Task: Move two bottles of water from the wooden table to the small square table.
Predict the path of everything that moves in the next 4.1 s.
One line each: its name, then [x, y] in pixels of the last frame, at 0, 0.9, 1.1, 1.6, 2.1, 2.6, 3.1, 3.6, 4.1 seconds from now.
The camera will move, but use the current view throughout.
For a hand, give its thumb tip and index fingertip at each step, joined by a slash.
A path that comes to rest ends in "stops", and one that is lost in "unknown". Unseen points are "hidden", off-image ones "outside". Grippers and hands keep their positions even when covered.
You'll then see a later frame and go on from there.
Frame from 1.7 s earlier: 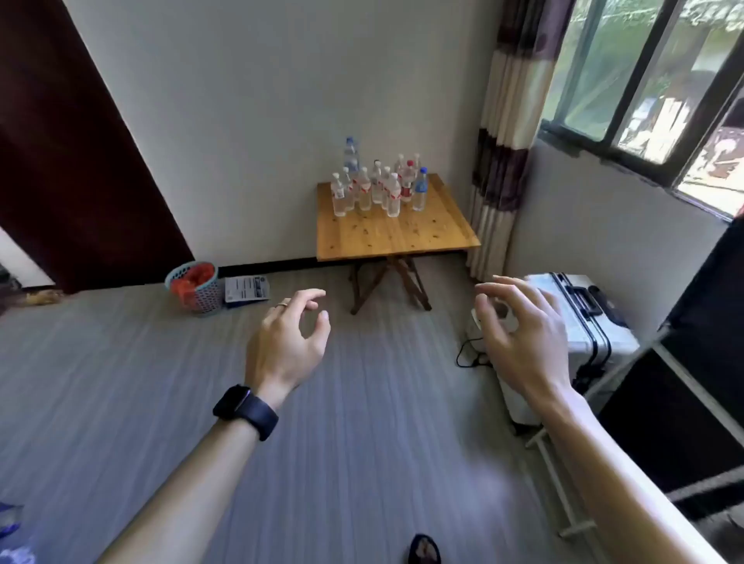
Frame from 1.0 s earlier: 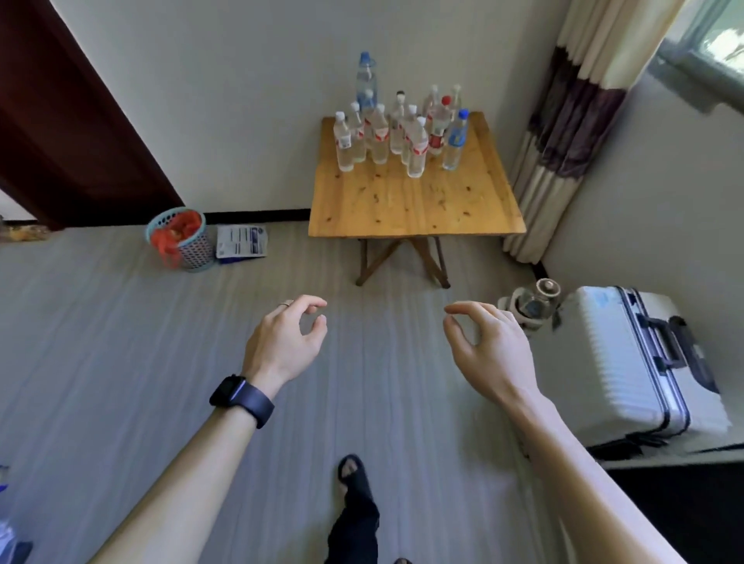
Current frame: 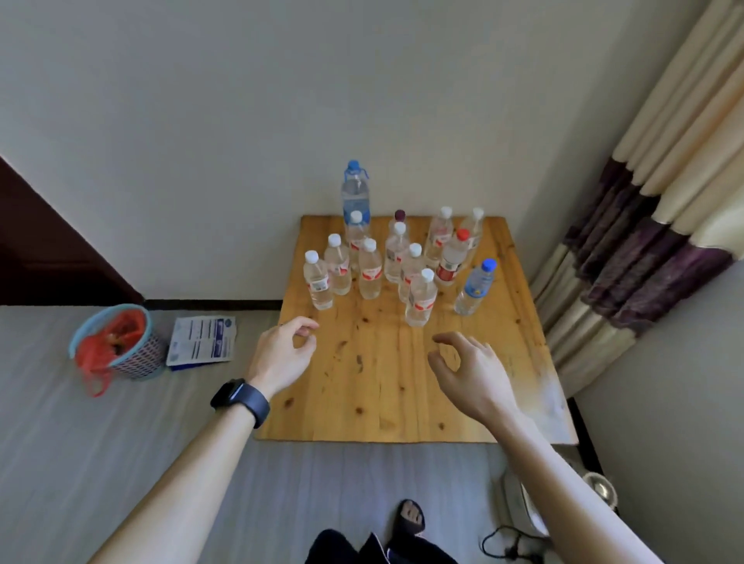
white-capped water bottle with red label: [317, 281] [316, 272] [316, 274] [327, 305] [339, 304] [410, 370] outside hidden hidden
white-capped water bottle with red label: [421, 298] [420, 294] [422, 299] [410, 327] [406, 330] [450, 462] outside hidden hidden
left hand: [314, 332]/[320, 324] [333, 262]/[306, 250] [332, 263]/[320, 259] [339, 295]/[332, 281] [355, 293]/[345, 285] [426, 367]/[426, 346] outside unknown
right hand: [433, 352]/[436, 337] [398, 266]/[433, 268] [406, 273]/[426, 277] [391, 307]/[413, 300] [391, 305]/[411, 302] [445, 431]/[475, 437] outside unknown

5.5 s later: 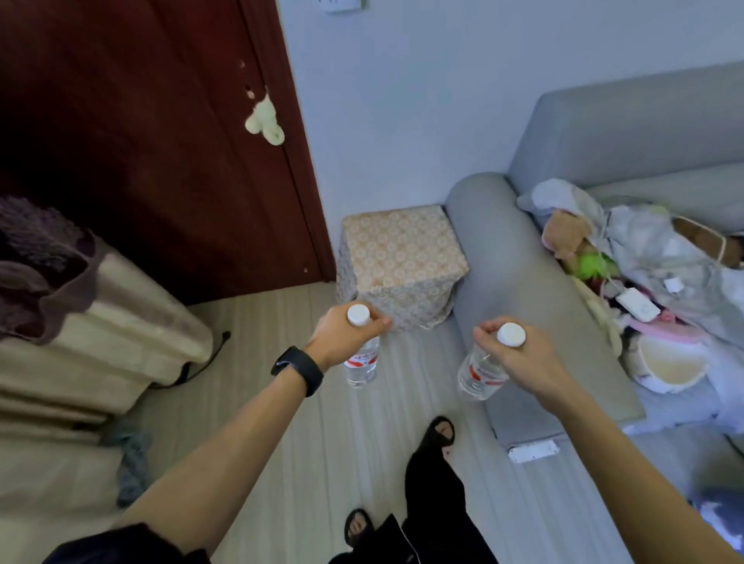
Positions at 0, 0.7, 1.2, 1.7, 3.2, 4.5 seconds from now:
white-capped water bottle with red label: [362, 350] [403, 216] [406, 178] [415, 184] [421, 171] [425, 134]
white-capped water bottle with red label: [487, 365] [480, 216] [467, 190] [449, 191] [437, 175] [439, 130]
left hand: [390, 320]/[378, 327] [417, 212]/[411, 214] [417, 179]/[403, 176] [422, 190]/[413, 192] [426, 184]/[414, 179] [418, 163]/[404, 162]
right hand: [474, 333]/[479, 335] [465, 195]/[467, 199] [456, 178]/[471, 184] [439, 184]/[448, 194] [432, 174]/[435, 180] [443, 148]/[441, 148]

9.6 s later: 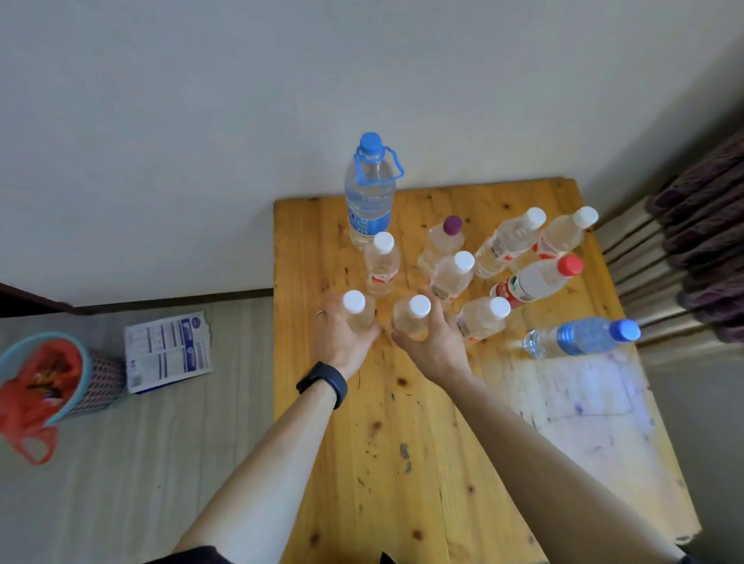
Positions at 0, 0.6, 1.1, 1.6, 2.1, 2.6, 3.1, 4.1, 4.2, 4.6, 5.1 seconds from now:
white-capped water bottle with red label: [357, 310] [364, 372] [368, 373] [386, 390] outside hidden hidden hidden hidden hidden hidden
white-capped water bottle with red label: [412, 317] [428, 384] [424, 379] [469, 432] outside hidden hidden hidden hidden hidden hidden
left hand: [384, 322]/[346, 296] [364, 403]/[369, 348] [394, 378]/[373, 358] [416, 403]/[402, 390] outside unknown
right hand: [394, 328]/[428, 288] [407, 402]/[443, 362] [402, 383]/[420, 363] [459, 426]/[479, 413] outside unknown

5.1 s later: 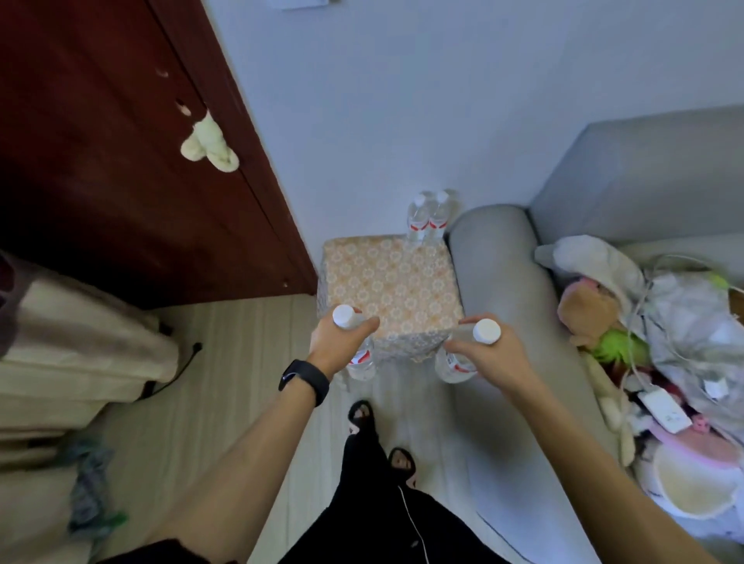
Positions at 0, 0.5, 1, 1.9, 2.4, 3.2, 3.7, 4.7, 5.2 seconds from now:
white-capped water bottle with red label: [356, 345] [387, 238] [412, 235] [421, 232] [423, 229] [425, 220] [425, 220] hidden hidden
white-capped water bottle with red label: [464, 352] [451, 239] [450, 226] [447, 229] [444, 220] [449, 213] [449, 213] hidden hidden
left hand: [377, 319]/[362, 322] [402, 223]/[391, 233] [422, 229]/[413, 228] [432, 239]/[412, 227] [432, 239]/[406, 218] [425, 230]/[413, 218] [411, 182]/[402, 180] outside unknown
right hand: [442, 346]/[458, 329] [436, 240]/[447, 232] [438, 229]/[445, 222] [437, 227]/[445, 230] [435, 223]/[441, 220] [441, 225]/[451, 217] [463, 169]/[459, 165] outside unknown

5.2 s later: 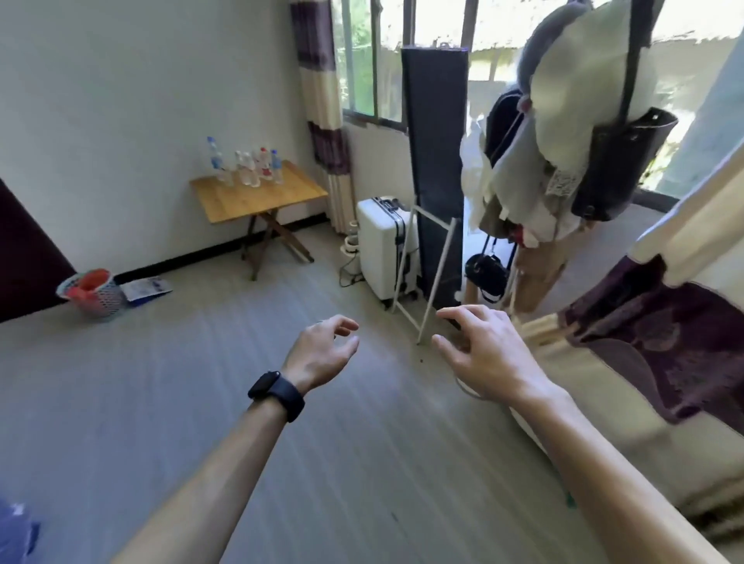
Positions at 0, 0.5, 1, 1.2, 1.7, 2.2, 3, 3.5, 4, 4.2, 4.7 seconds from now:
left hand: [357, 338]/[358, 329] [320, 275]/[316, 266] [274, 200]/[272, 196] [274, 181]/[273, 178] [251, 143]/[249, 141] [224, 138]/[223, 136] [248, 139]/[247, 139] [258, 143]/[258, 143] [265, 149]/[258, 147] [269, 152]/[265, 151] [267, 154]/[263, 152]
right hand: [435, 338]/[438, 313] [393, 245]/[390, 228] [324, 180]/[325, 170] [314, 160]/[317, 152] [284, 131]/[284, 125] [257, 124]/[257, 120] [266, 133]/[270, 132] [267, 136]/[272, 136] [268, 152]/[279, 153] [268, 155]/[274, 157] [269, 156]/[274, 156]

